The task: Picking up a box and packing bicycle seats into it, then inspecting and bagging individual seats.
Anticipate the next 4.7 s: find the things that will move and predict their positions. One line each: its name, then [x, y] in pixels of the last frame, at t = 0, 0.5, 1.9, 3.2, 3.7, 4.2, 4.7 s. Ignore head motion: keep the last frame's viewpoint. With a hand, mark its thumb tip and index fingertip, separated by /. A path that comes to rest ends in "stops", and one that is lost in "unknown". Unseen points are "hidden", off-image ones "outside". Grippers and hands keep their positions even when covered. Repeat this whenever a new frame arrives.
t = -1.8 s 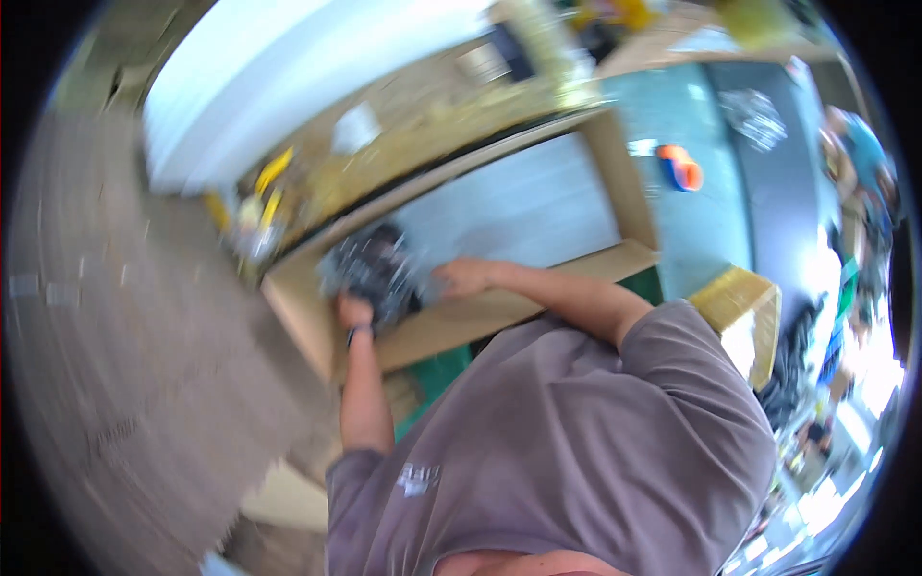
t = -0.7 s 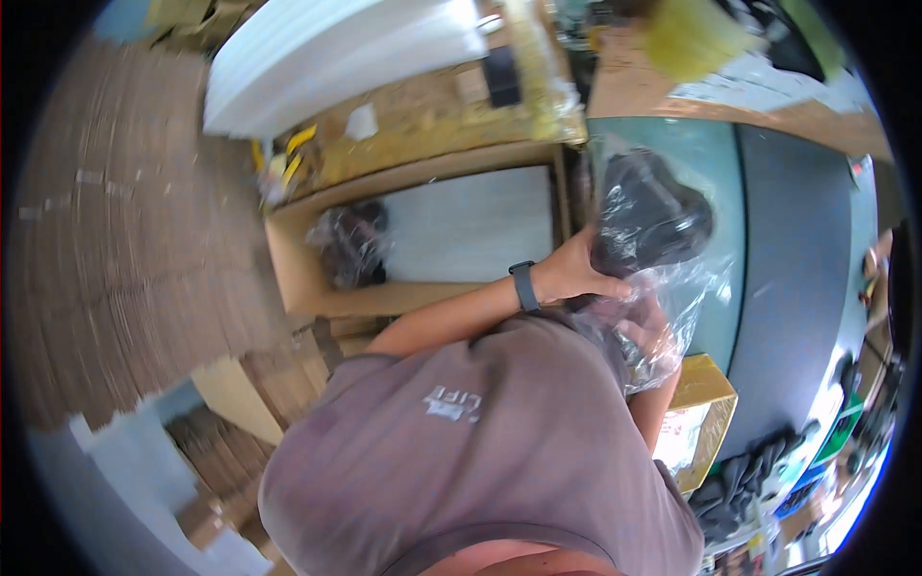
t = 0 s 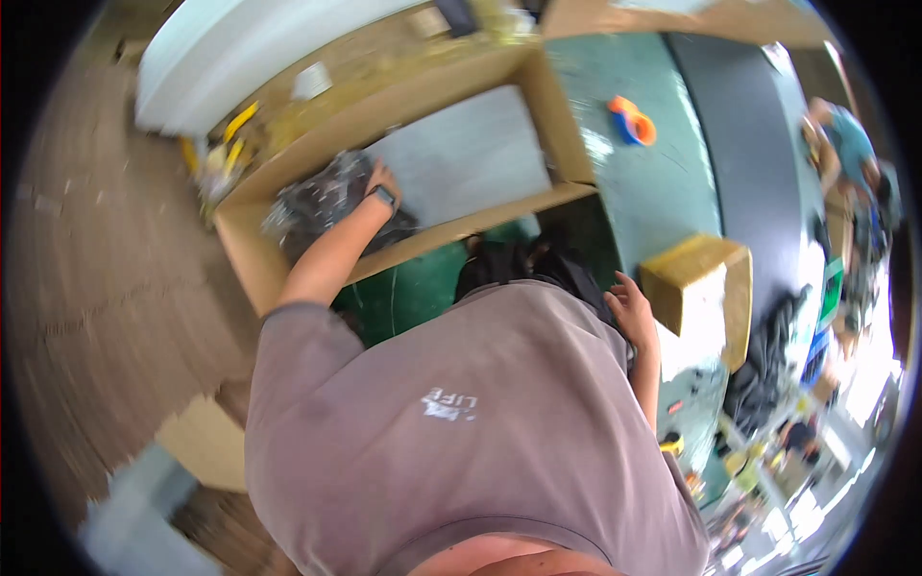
black bicycle seat in plastic bag: [346, 194] [460, 232] stops
shallow cardboard box of plastic bags: [700, 305] [686, 293] [693, 307] stops
black bicycle seat: hidden hidden [726, 401] [759, 312] [755, 203] stops
black bicycle seat: hidden hidden [761, 392] [761, 392] [754, 367] [767, 420] [751, 426]
clear plastic bag: hidden hidden hidden [764, 302] [752, 196] stops
left hand: [394, 193]/[393, 191] [676, 329]/[685, 316] [677, 336]/[676, 332] [762, 314]/[755, 311] [742, 333]/[742, 329] [748, 424]/[790, 404] [741, 402]/[770, 389]
right hand: [606, 297]/[617, 272] [676, 371]/[678, 357] [712, 411]/[705, 404] [746, 371]/[754, 362] [742, 363]/[750, 363] [738, 430]/[732, 416] [720, 434]/[702, 432]

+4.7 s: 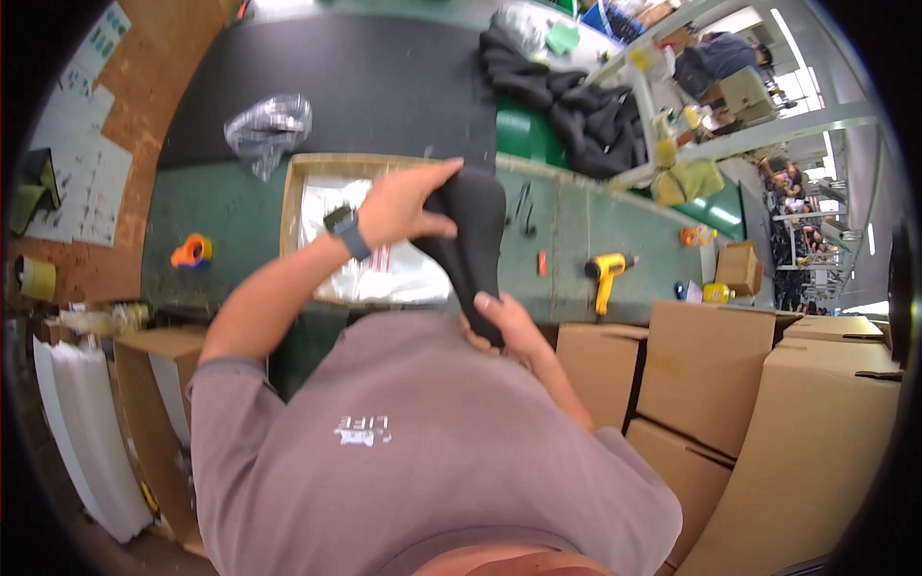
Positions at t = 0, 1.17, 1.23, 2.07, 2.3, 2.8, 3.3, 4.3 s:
black bicycle seat: [468, 238] [525, 292] [522, 292] [412, 198] [495, 154] [491, 99] [350, 92] [334, 134]
black bicycle seat: hidden hidden hidden hidden hidden [578, 106] [569, 122] [512, 245]
clear plastic bag: hidden hidden hidden [370, 230] [393, 175] [479, 93] [352, 90] [339, 131]
left hand: [450, 231]/[459, 160] [436, 256]/[427, 252] [435, 256]/[427, 253] [396, 251]/[404, 252] [310, 178]/[321, 173] [423, 87]/[426, 93] [343, 140]/[323, 125] [444, 193]/[433, 198]
right hand: [480, 292]/[468, 319] [503, 323]/[511, 325] [498, 321]/[507, 322] [420, 246]/[421, 235] [470, 224]/[464, 217] [511, 152]/[509, 155] [556, 147]/[570, 152] [544, 290]/[486, 297]

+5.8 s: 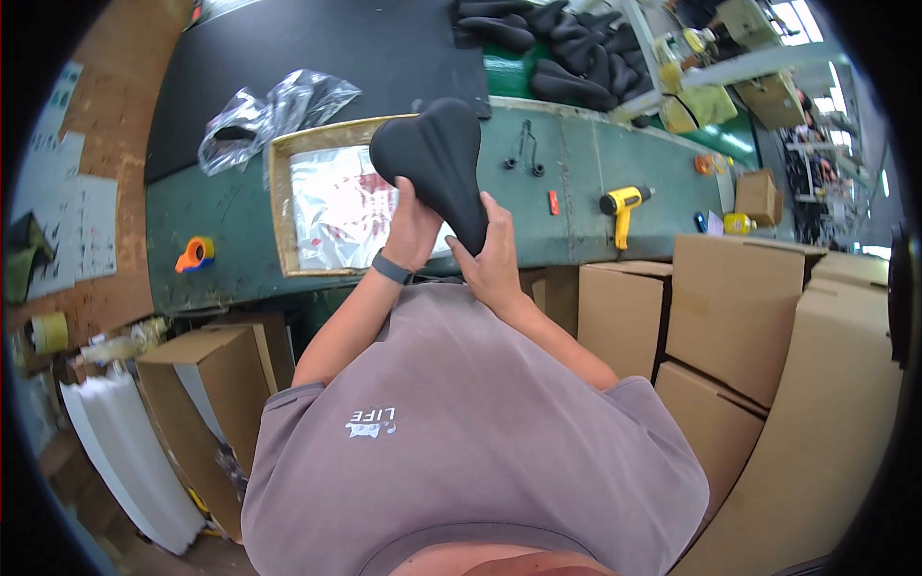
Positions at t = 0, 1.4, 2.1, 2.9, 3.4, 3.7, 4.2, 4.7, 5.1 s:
black bicycle seat: [435, 161] [495, 215] [496, 218] [487, 195] [524, 197] [438, 187] [434, 166] [349, 102] [329, 108]
black bicycle seat: [571, 86] [571, 86] [571, 86] [571, 86] [571, 86] [571, 86] [571, 86] [571, 86] [519, 28]
black metal seat spring rail: [526, 150] [511, 240] [513, 239] [514, 142] stops
clear plastic bag: hidden hidden hidden hidden hidden [359, 203] [416, 178] [351, 102] [333, 100]
left hand: [388, 181]/[432, 161] [526, 247]/[500, 243] [529, 251]/[508, 246] [503, 238]/[491, 223] [410, 202]/[402, 202] [382, 194]/[387, 194] [349, 244]/[358, 253] [316, 101]/[307, 98] [316, 125]/[299, 110]
right hand: [454, 240]/[485, 193] [511, 228]/[524, 219] [512, 223]/[525, 220] [504, 195]/[522, 189] [536, 235]/[531, 216] [458, 226]/[458, 192] [444, 192]/[448, 171] [502, 84]/[512, 61] [547, 100]/[553, 87]

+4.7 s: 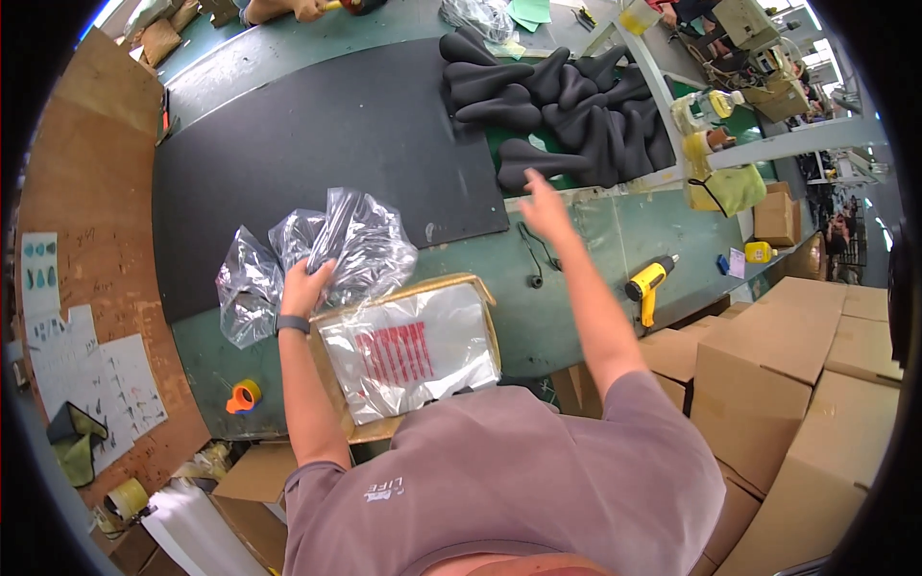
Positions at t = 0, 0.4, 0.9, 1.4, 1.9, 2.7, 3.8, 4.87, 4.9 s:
black bicycle seat: [534, 163] [532, 169] [523, 298] [439, 421] [469, 440] [558, 407] [466, 353] [288, 233] [285, 239]
black bicycle seat: [501, 111] [501, 111] [501, 111] hidden hidden hidden hidden [520, 112] [514, 111]
clear plastic bag: hidden hidden hidden hidden hidden hidden [430, 365] [286, 229] [283, 235]
left hand: [327, 270]/[315, 260] [337, 306]/[314, 291] [442, 355]/[416, 329] [410, 384]/[393, 343] [445, 446]/[424, 404] [468, 340]/[461, 338] [393, 446]/[401, 443] [303, 280]/[267, 278] [304, 283]/[268, 281]
right hand: [519, 204]/[526, 172] [565, 190]/[570, 173] [531, 346]/[490, 331] [496, 425]/[461, 469] [515, 450]/[477, 486] [548, 436]/[554, 423] [481, 391]/[485, 357] [481, 111]/[477, 96] [477, 111]/[473, 100]

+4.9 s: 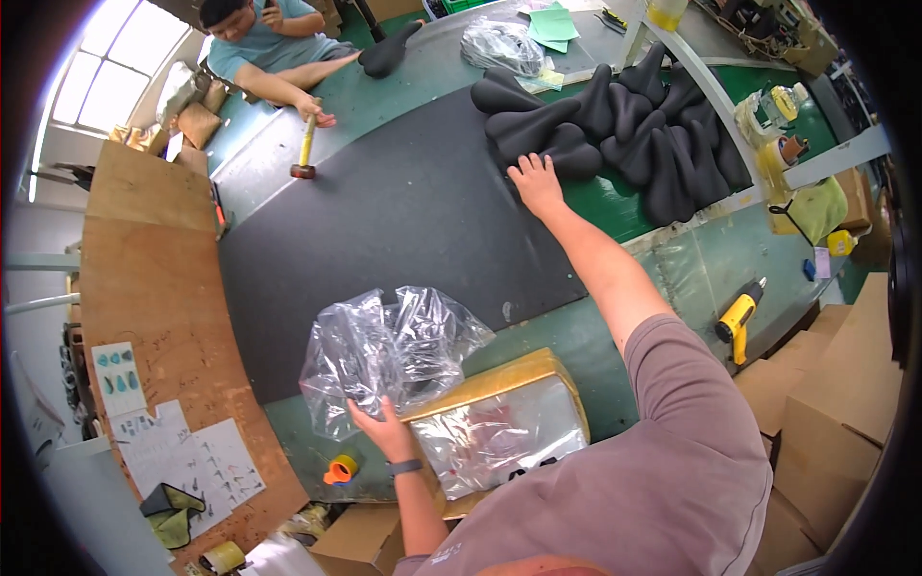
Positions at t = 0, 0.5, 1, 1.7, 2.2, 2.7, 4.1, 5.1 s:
black bicycle seat: [565, 160] [550, 288] [589, 526] [591, 527] [654, 517] [639, 478] [577, 467] [474, 343]
left hand: [383, 396]/[348, 396] [415, 428]/[376, 424] [613, 537]/[616, 514] [548, 554]/[545, 531] [543, 458]/[527, 442] [499, 444]/[482, 436] [566, 490]/[564, 476] [464, 425]/[464, 416]
right hand: [524, 177]/[517, 164] [632, 340]/[624, 306] [625, 525]/[567, 551] [622, 554]/[559, 564] [628, 558]/[620, 535] [627, 498]/[628, 491] [595, 508]/[589, 490] [614, 222]/[632, 193]

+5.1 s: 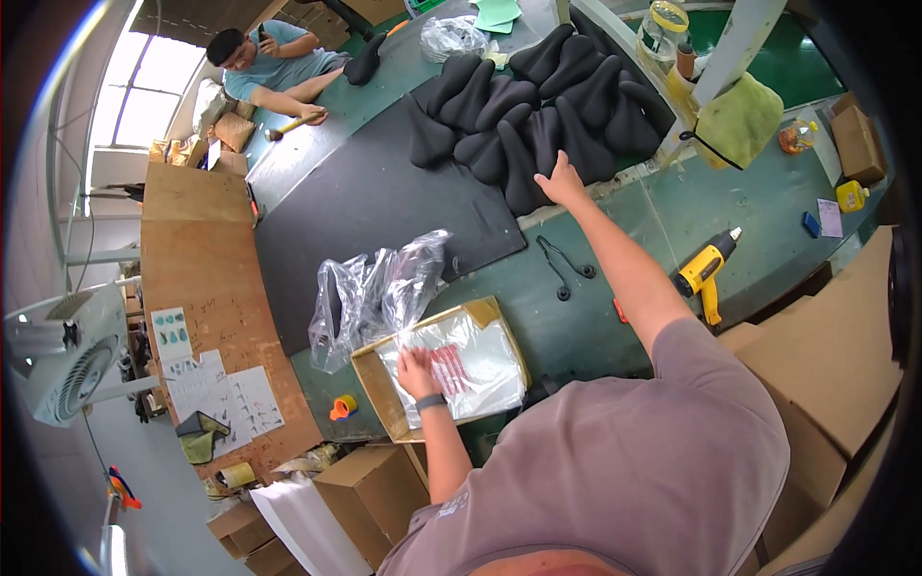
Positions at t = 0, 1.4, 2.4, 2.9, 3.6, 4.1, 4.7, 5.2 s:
black bicycle seat: [545, 144] [512, 364] [514, 348] [494, 356] [478, 323] [380, 304] stops
black bicycle seat: hidden [578, 177] [578, 177] [578, 177] [578, 177] [522, 180] [507, 190] [518, 375]
clear plastic bag: hidden hidden hidden [463, 355] [453, 337] [379, 299] stops
left hand: [402, 350]/[407, 344] [450, 367]/[443, 347] [482, 361]/[485, 359] [465, 357]/[466, 353] [394, 422]/[406, 412] [364, 342]/[347, 335] [404, 349]/[370, 340] [470, 432]/[459, 404]
right hand: [534, 178]/[557, 150] [523, 414]/[515, 453] [514, 398]/[524, 373] [507, 393]/[503, 360] [474, 367]/[478, 336] [497, 169]/[517, 136] [512, 270]/[517, 237] [505, 420]/[469, 443]

